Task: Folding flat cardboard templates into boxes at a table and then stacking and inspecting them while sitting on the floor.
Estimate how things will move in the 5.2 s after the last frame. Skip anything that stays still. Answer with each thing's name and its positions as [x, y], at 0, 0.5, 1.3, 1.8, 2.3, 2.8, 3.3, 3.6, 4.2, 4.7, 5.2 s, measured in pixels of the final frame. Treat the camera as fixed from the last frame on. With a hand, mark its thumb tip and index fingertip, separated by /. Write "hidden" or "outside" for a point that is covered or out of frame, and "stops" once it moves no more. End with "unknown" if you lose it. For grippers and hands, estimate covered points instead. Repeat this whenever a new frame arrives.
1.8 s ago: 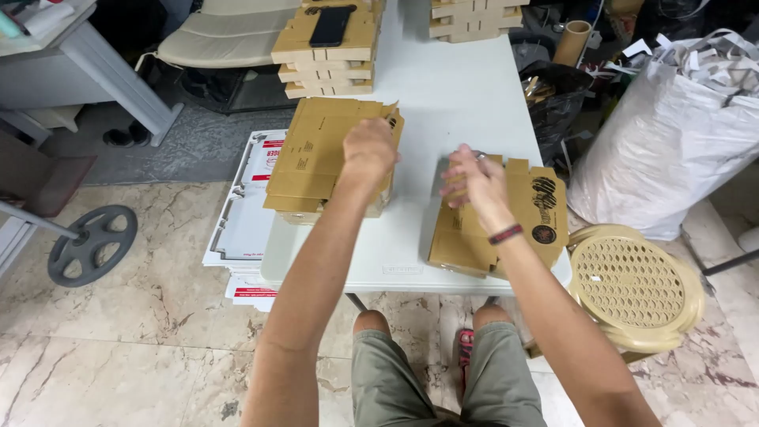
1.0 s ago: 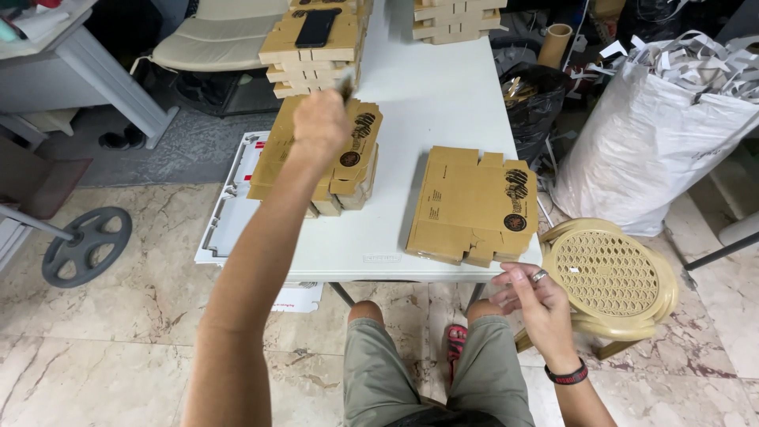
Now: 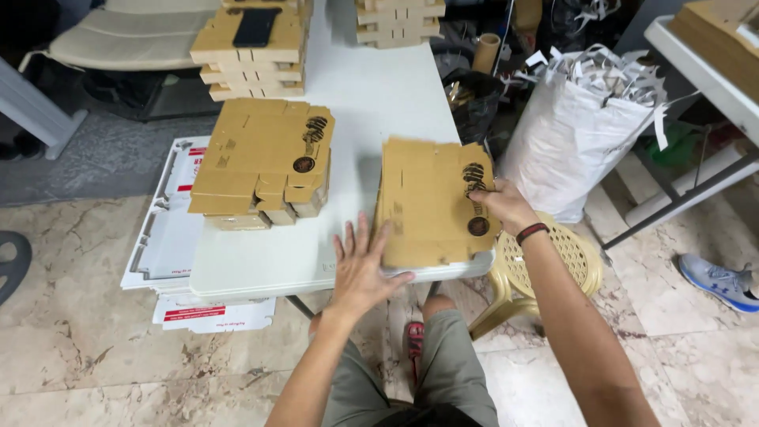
single flat brown cardboard template: [436, 202] [437, 208] [434, 212] [431, 216] hidden hidden hidden hidden hidden hidden hidden
thin stack of brown cardboard templates: [433, 211] [430, 190] [431, 209] [430, 219] [443, 266] [447, 181] [445, 208] [444, 205] [430, 175] [430, 142] [413, 130]
left hand: [413, 279]/[388, 223] [415, 286]/[375, 227] [402, 304]/[405, 289] [440, 158]/[434, 139] [406, 220]/[392, 205] [391, 205]/[384, 177] [397, 225]/[364, 180] [401, 229]/[358, 193] [400, 193]/[381, 178] [400, 163]/[383, 159] [407, 197]/[403, 164]
right hand: [460, 193]/[467, 190] [427, 178]/[442, 144] [455, 175]/[467, 170] [511, 277]/[485, 291] [445, 301]/[439, 295] [486, 216]/[485, 188] [496, 232]/[508, 201] [487, 230]/[511, 204] [476, 173]/[483, 178] [474, 143]/[477, 149] [458, 113]/[457, 116]

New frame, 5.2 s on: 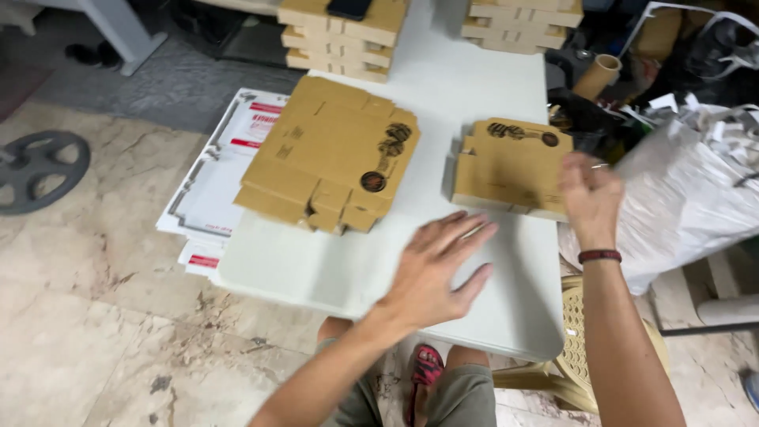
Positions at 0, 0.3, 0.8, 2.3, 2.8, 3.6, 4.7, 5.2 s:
thick stack of brown cardboard templates: [331, 154] [333, 157] [347, 151] [500, 281] [474, 274] [474, 275] [398, 366] outside
left hand: [490, 266]/[499, 228] [294, 143]/[266, 135] [313, 153]/[291, 131] [394, 296]/[402, 250] [421, 297]/[401, 246] [423, 308]/[384, 246] [358, 404]/[360, 365] outside
right hand: [570, 161]/[565, 161] [393, 146]/[415, 166] [367, 145]/[404, 147] [480, 266]/[490, 238] [514, 302]/[523, 228] [542, 293]/[547, 270] [442, 364]/[501, 387] outside/[355, 354]

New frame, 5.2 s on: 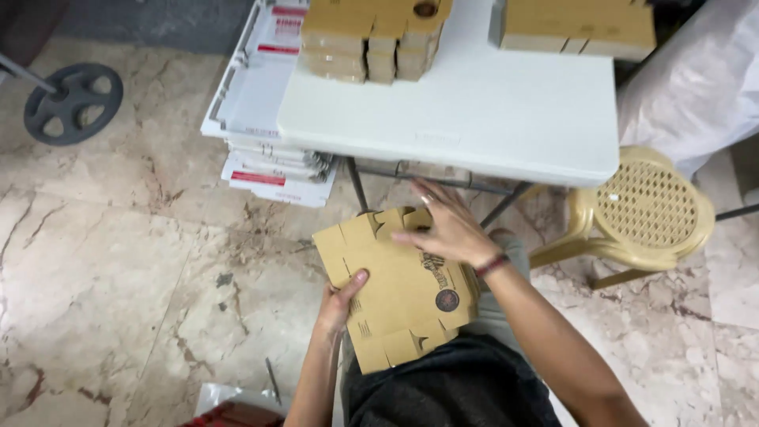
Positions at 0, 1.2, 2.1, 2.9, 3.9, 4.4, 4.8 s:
thick stack of brown cardboard templates: [395, 285] [390, 307] [400, 311] [384, 332] [392, 325] stops
left hand: [372, 264]/[371, 269] [350, 230]/[349, 245] [321, 255]/[333, 288] [290, 284]/[309, 319] [292, 292]/[312, 324] stops
right hand: [385, 238]/[410, 181] [359, 286]/[383, 271] [429, 226]/[410, 228] [449, 328]/[434, 319] [450, 335]/[430, 311] [449, 310]/[430, 300] [452, 331]/[427, 296]

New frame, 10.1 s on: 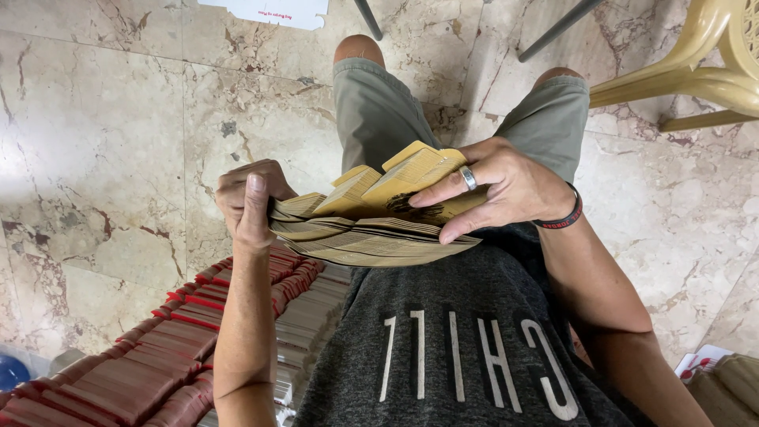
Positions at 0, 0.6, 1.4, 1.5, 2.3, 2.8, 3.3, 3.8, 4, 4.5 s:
left hand: [258, 177]/[288, 209] [257, 174]/[287, 208] [257, 181]/[282, 212] [260, 177]/[289, 211] [260, 177]/[289, 210] [266, 178]/[276, 215] [265, 180]/[272, 217] [267, 180]/[269, 218] [269, 179]/[278, 214] [268, 180]/[277, 217]
right hand: [442, 242]/[413, 200] [443, 265]/[406, 204] [434, 216]/[415, 203] [437, 253]/[412, 210] [436, 233]/[418, 199] [428, 254]/[406, 186] [430, 244]/[407, 187] [421, 204]/[415, 179] [429, 193]/[401, 193] [428, 245]/[400, 194]

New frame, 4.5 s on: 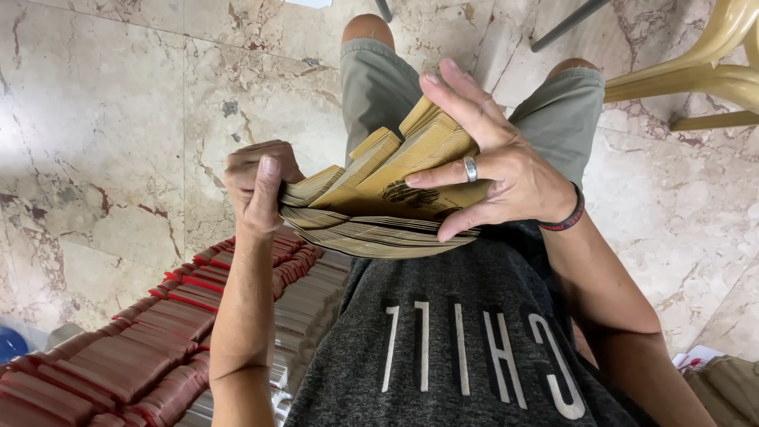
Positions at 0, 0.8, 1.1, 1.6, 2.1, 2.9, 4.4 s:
left hand: [272, 161]/[279, 200] [278, 159]/[283, 197] [279, 159]/[293, 194] [280, 160]/[297, 193] [282, 159]/[285, 199] [281, 160]/[296, 194] [286, 155]/[294, 190]
right hand: [436, 235]/[410, 181] [432, 238]/[406, 187] [432, 234]/[407, 186] [436, 233]/[409, 187] [432, 180]/[398, 181] [417, 178]/[408, 171] [430, 199]/[398, 189]

